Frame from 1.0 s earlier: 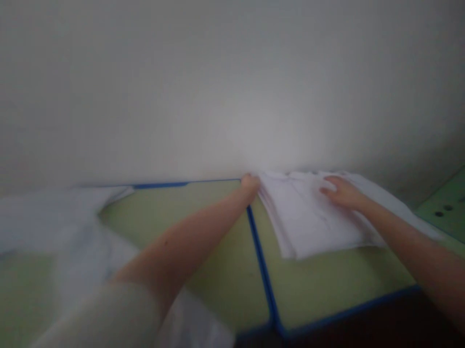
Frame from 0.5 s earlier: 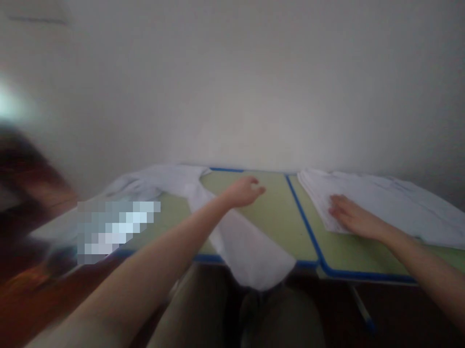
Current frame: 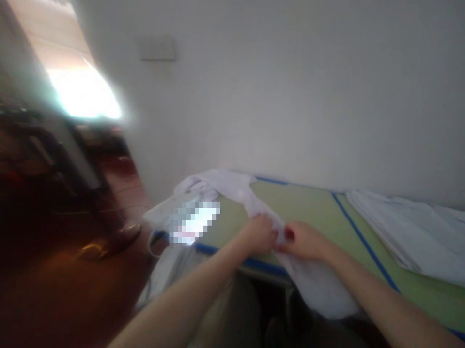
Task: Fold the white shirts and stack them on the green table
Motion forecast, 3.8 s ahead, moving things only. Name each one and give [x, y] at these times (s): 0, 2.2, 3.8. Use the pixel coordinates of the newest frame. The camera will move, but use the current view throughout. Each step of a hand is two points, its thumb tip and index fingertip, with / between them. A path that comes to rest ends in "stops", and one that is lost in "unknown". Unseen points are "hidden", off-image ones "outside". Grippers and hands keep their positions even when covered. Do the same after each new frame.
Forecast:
loose white shirt: [258, 211] [304, 201] [359, 228]
left hand: [277, 235]/[272, 233] [278, 203]/[282, 187] [396, 172]/[368, 120]
right hand: [277, 248]/[287, 240] [337, 196]/[332, 200] [451, 77]/[457, 78]

